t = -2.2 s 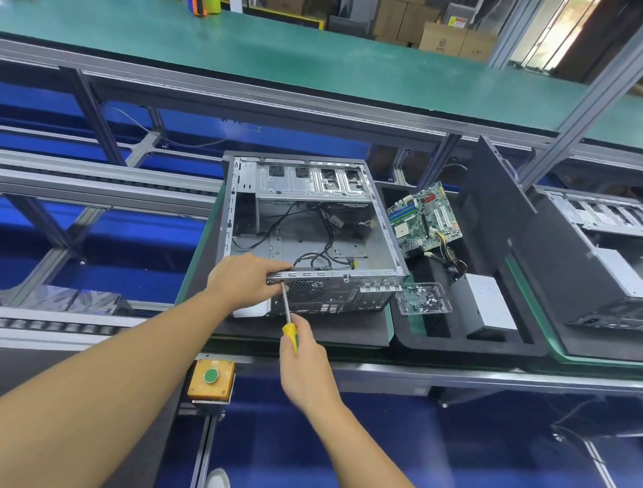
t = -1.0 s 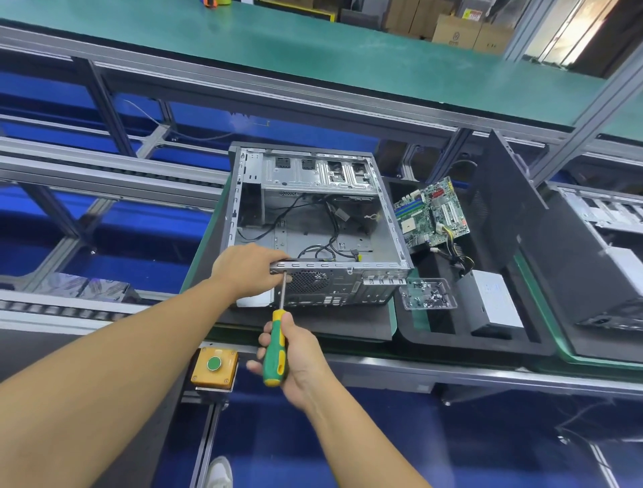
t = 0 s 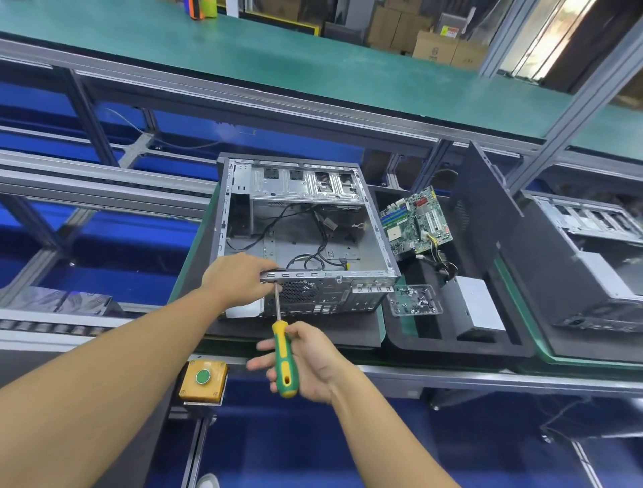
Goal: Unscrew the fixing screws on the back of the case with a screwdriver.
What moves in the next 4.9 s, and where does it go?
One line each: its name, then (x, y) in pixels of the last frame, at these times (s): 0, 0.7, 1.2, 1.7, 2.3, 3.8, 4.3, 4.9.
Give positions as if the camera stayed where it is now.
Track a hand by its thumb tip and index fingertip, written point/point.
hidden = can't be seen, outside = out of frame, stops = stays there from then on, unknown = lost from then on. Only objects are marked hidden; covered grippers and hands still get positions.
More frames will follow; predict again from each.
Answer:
right hand: (281, 329)/(260, 349) (286, 339)/(262, 350) (280, 339)/(280, 345) (276, 340)/(279, 343) (282, 340)/(279, 340) (280, 350)/(273, 358) (290, 344)/(267, 350) (280, 347)/(275, 346)

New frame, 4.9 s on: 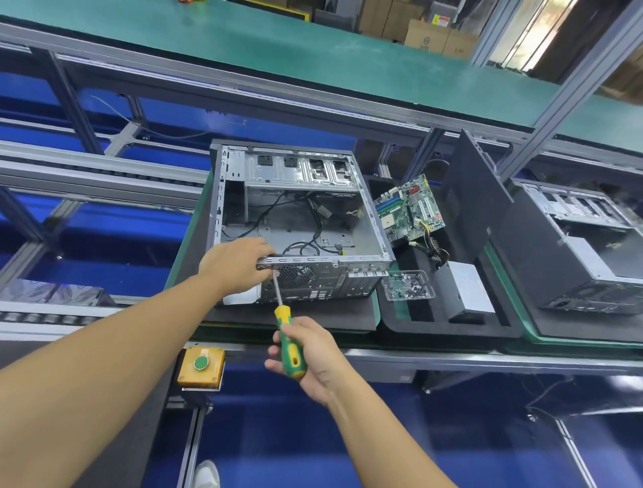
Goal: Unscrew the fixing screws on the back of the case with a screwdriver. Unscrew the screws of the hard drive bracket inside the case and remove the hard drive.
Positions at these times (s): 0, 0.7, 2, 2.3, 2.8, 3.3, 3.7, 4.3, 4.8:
green and yellow screwdriver: (286, 327) (288, 328) (284, 332) (299, 331) (379, 322) (474, 354) (467, 331) (380, 264) (349, 233)
black cooling fan: hidden hidden hidden hidden hidden (304, 256) (303, 256) (303, 256) (302, 237)
left hand: (277, 267)/(276, 257) (268, 270)/(270, 259) (268, 269)/(274, 269) (277, 269)/(277, 266) (354, 255)/(358, 254) (415, 260)/(420, 270) (432, 236)/(438, 233) (293, 257)/(290, 246) (298, 232)/(295, 232)
right hand: (279, 329)/(274, 328) (276, 328)/(282, 318) (275, 326)/(277, 316) (290, 324)/(289, 316) (374, 311)/(373, 306) (470, 342)/(468, 337) (463, 320)/(461, 314) (370, 258)/(369, 252) (334, 234)/(336, 223)

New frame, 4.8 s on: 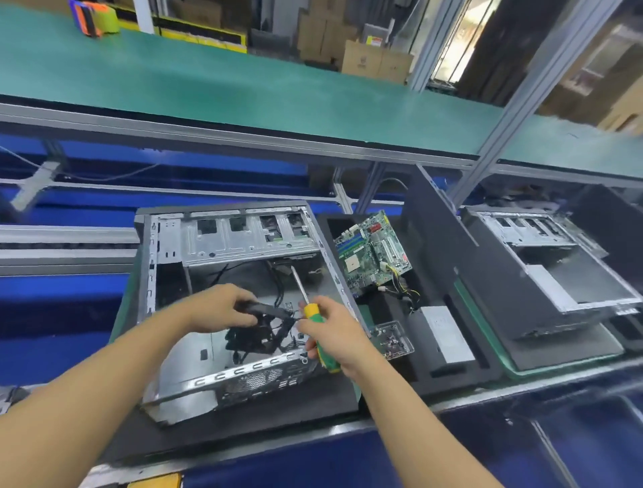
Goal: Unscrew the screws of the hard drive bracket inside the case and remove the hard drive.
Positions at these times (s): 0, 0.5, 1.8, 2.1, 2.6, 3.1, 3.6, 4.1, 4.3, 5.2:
green and yellow screwdriver: (315, 319) (379, 253) (371, 285) (364, 298) (380, 288) (332, 256) (320, 235) (322, 257) (320, 262) (290, 190)
black cooling fan: (260, 329) (331, 254) (373, 284) (361, 299) (365, 296) hidden hidden hidden hidden hidden
left hand: (256, 321)/(251, 322) (339, 233)/(341, 231) (355, 261)/(370, 259) (355, 261)/(372, 261) (358, 254)/(374, 254) (305, 232)/(304, 233) (227, 274)/(222, 228) (179, 269)/(204, 236) (183, 261)/(206, 230) (261, 228)/(265, 218)
right hand: (298, 323)/(299, 307) (352, 249)/(360, 240) (372, 294)/(367, 281) (371, 306)/(359, 293) (378, 285)/(368, 278) (333, 255)/(332, 243) (321, 251)/(319, 232) (325, 272)/(320, 262) (321, 275)/(316, 267) (287, 178)/(298, 175)

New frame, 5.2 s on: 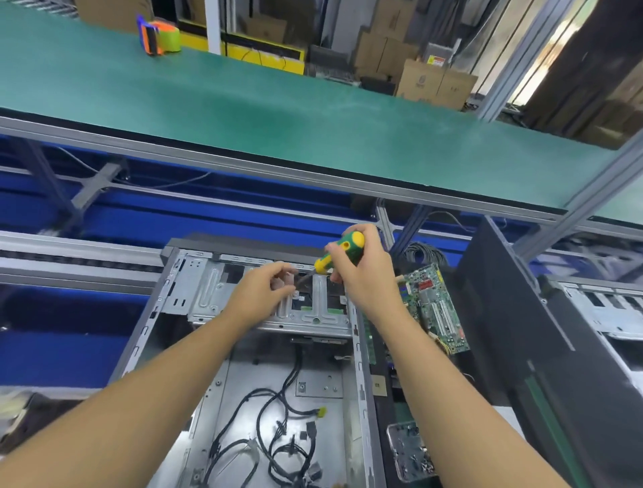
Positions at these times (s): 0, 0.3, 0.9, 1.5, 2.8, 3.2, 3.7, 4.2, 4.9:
green and yellow screwdriver: (332, 259) (319, 259) (311, 255) (308, 253) (306, 257) stops
left hand: (291, 288)/(298, 276) (290, 289)/(298, 283) (292, 288)/(299, 283) (283, 285)/(298, 279) (287, 271)/(268, 294) (290, 280)/(277, 292) (289, 274)/(281, 295) (277, 286)/(294, 280) (287, 291)/(298, 289)
right hand: (331, 243)/(344, 241) (313, 241)/(329, 241) (295, 238)/(319, 234) (292, 225)/(322, 229) (301, 230)/(307, 230) (287, 231)/(303, 220) (287, 222)/(310, 225) (290, 226)/(297, 228) (303, 245)/(301, 233)

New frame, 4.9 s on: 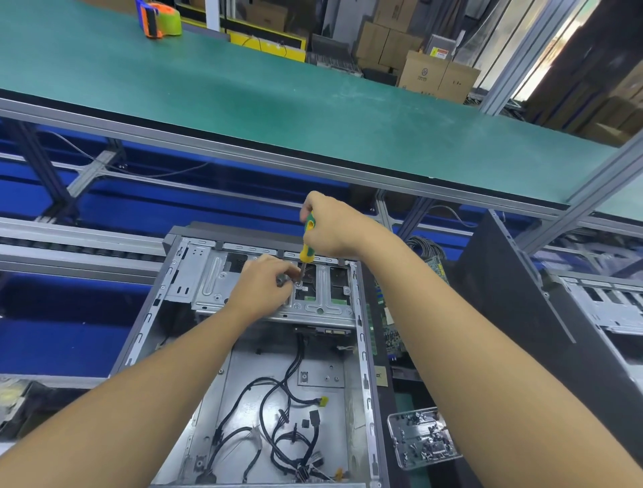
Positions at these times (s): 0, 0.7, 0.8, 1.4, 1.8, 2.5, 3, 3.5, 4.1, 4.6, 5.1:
green and yellow screwdriver: (307, 248) (312, 251) (311, 251) (306, 254) (308, 255) (312, 255) (310, 254) (412, 261) (513, 348) (443, 280) (381, 273)
left hand: (291, 281)/(302, 279) (272, 266)/(293, 260) (272, 268)/(292, 261) (291, 282)/(300, 278) (301, 281)/(299, 280) (298, 282)/(299, 280) (301, 282)/(298, 280) (357, 309)/(359, 307) (419, 422)/(427, 418) (368, 302)/(374, 284) (350, 300)/(358, 301)
right hand: (309, 234)/(306, 221) (303, 201)/(327, 204) (308, 213)/(320, 209) (295, 231)/(304, 216) (306, 234)/(308, 221) (309, 214)/(318, 213) (312, 230)/(310, 219) (421, 242)/(422, 236) (517, 333)/(520, 326) (455, 249)/(456, 243) (381, 247)/(384, 240)

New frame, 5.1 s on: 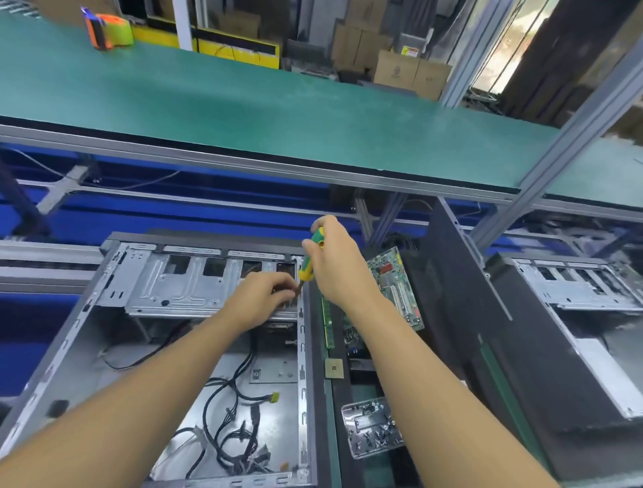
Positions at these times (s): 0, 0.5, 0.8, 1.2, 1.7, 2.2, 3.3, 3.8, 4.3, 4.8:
green and yellow screwdriver: (309, 264) (306, 265) (303, 270) (303, 276) (300, 275) (296, 280) (297, 278) (298, 277) (302, 278) (300, 273)
left hand: (292, 293)/(298, 294) (292, 293)/(298, 293) (289, 294)/(297, 296) (283, 305)/(293, 299) (292, 303)/(294, 299) (288, 303)/(295, 300) (286, 307)/(294, 302) stops
right hand: (306, 237)/(311, 230) (300, 238)/(305, 231) (284, 254)/(307, 243) (294, 256)/(307, 247) (291, 234)/(312, 224) (292, 231)/(304, 234) (290, 251)/(284, 240) (285, 249)/(292, 238) (284, 239)/(302, 225) (288, 231)/(304, 227)

